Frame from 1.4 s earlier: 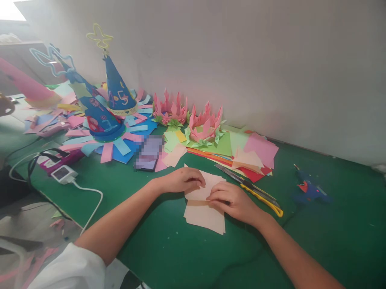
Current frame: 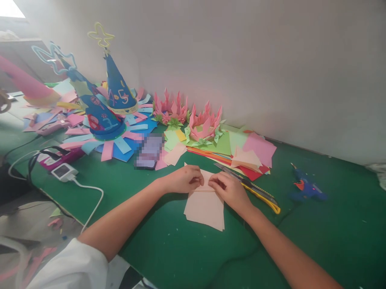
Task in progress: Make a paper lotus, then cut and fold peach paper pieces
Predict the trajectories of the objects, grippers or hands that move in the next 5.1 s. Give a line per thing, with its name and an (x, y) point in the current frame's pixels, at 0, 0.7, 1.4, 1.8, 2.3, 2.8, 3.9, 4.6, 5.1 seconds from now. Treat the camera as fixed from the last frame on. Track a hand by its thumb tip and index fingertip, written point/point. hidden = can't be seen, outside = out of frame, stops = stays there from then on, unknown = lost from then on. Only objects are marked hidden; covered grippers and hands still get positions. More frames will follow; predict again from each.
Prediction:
yellow utility knife: (252, 191) (252, 191) (252, 191) (252, 191) (252, 191) (252, 191) (249, 186) (240, 188) (237, 189)
left hand: (197, 183)/(202, 187) (199, 184)/(203, 187) (199, 184)/(203, 187) (199, 183)/(202, 187) (198, 181)/(198, 186) (198, 182)/(198, 187) (201, 191)/(201, 185) (200, 188)/(194, 190) (198, 180)/(198, 186)
right hand: (211, 182)/(211, 185) (215, 194)/(209, 194) (210, 196)/(204, 194) (204, 200)/(195, 194) (194, 199)/(185, 193) (194, 200)/(186, 195) (242, 183)/(240, 177) (235, 188)/(221, 181) (230, 191)/(217, 186)

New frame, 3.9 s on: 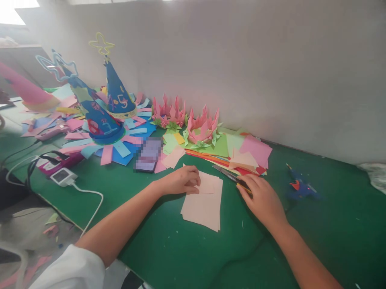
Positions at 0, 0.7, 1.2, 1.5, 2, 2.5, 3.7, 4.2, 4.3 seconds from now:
yellow utility knife: (246, 186) (238, 188) (235, 190) (236, 190) (239, 194) (240, 196) (232, 200) stops
left hand: (200, 192)/(200, 187) (199, 190)/(193, 191) (197, 182)/(197, 188) (197, 179)/(200, 185) (196, 179)/(201, 185) (194, 187)/(200, 184) (184, 183)/(197, 187) (185, 183)/(199, 184) (185, 181)/(200, 185)
right hand: (239, 184)/(238, 178) (233, 189)/(219, 182) (229, 191)/(216, 187) (231, 191)/(215, 190) (231, 194)/(215, 193) (226, 196)/(217, 193) (220, 198)/(211, 195) (222, 199)/(213, 197) (220, 198)/(213, 198)

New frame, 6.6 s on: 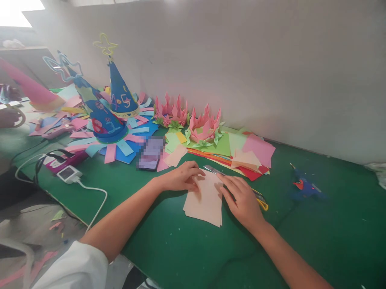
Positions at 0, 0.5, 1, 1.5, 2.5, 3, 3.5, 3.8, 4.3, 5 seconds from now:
folded peach paper sheet: (204, 181) (206, 191) (242, 162) (245, 163) stops
small peach paper piece: hidden (194, 189) (181, 152) (180, 151) (176, 155) stops
peach paper sheet: hidden hidden (204, 196) (204, 196) (206, 193) (208, 186) (204, 185) (203, 187) stops
left hand: (196, 185)/(205, 178) (204, 183)/(212, 187) (184, 160)/(179, 153) (178, 157)/(181, 156) (202, 192)/(205, 164) (205, 171)/(200, 166) (201, 162)/(200, 174) (206, 168)/(203, 171) (205, 167)/(204, 171) (200, 163)/(200, 165)
right hand: (224, 188)/(217, 175) (217, 192)/(217, 188) (258, 173)/(249, 171) (239, 178)/(234, 167) (218, 188)/(216, 172) (222, 175)/(224, 166) (212, 188)/(202, 182) (213, 184)/(218, 185) (219, 185)/(222, 190) (191, 264)/(196, 274)

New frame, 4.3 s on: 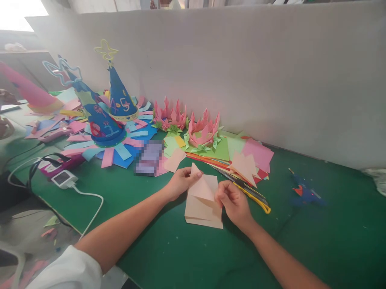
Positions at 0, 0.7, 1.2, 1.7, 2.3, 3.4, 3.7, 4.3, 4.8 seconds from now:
peach paper sheet: (202, 193) (200, 190) (206, 188) (203, 197) (208, 191) (209, 196) (210, 198) (210, 200) (210, 205)
left hand: (204, 173)/(203, 176) (199, 168)/(198, 170) (200, 168)/(198, 167) (203, 173)/(196, 165) (207, 184)/(198, 169) (207, 190)/(199, 186) (207, 191)/(205, 188) (204, 193)/(210, 188) (201, 197)/(215, 186)
right hand: (218, 191)/(221, 197) (189, 277)/(194, 287) (226, 171)/(225, 175) (208, 179)/(199, 187) (207, 182)/(204, 179) (209, 180)/(205, 178) (213, 175)/(212, 181) (212, 177)/(214, 182) (215, 174)/(214, 179)

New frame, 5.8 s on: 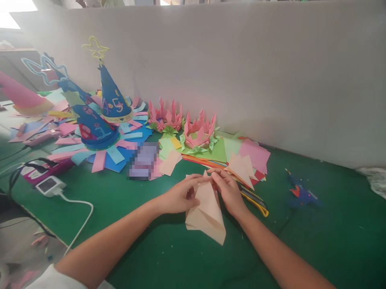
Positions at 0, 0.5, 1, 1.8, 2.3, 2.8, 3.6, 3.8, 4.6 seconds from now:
peach paper sheet: (206, 209) (200, 193) (197, 194) (196, 193) (195, 193) (197, 191) (200, 193) stops
left hand: (196, 202)/(211, 179) (192, 190)/(200, 170) (194, 198)/(194, 175) (196, 193)/(192, 175) (188, 178)/(194, 171) (192, 182)/(194, 171) (192, 183)/(195, 170) (192, 183)/(196, 171) (190, 178)/(194, 178)
right hand: (212, 174)/(211, 177) (203, 187)/(196, 182) (196, 192)/(189, 190) (198, 192)/(190, 192) (198, 193)/(190, 191) (200, 182)/(195, 179) (223, 202)/(217, 203) (226, 200)/(211, 194) (214, 190)/(212, 187)

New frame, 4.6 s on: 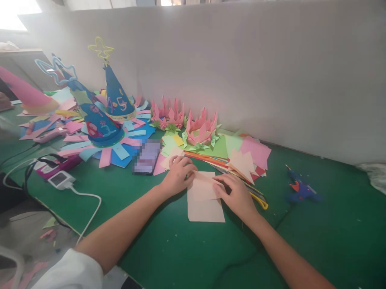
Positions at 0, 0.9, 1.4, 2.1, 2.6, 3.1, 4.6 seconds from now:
peach paper sheet: (203, 185) (198, 191) (197, 192) (197, 183) stops
left hand: (193, 173)/(196, 173) (196, 174)/(199, 179) (193, 185)/(197, 184) (183, 178)/(198, 181) (197, 190)/(201, 185) stops
right hand: (216, 184)/(214, 181) (213, 198)/(202, 198) (209, 201)/(204, 203) (203, 184)/(213, 189) (203, 182)/(208, 187) (207, 184)/(203, 180) (204, 198)/(195, 195)

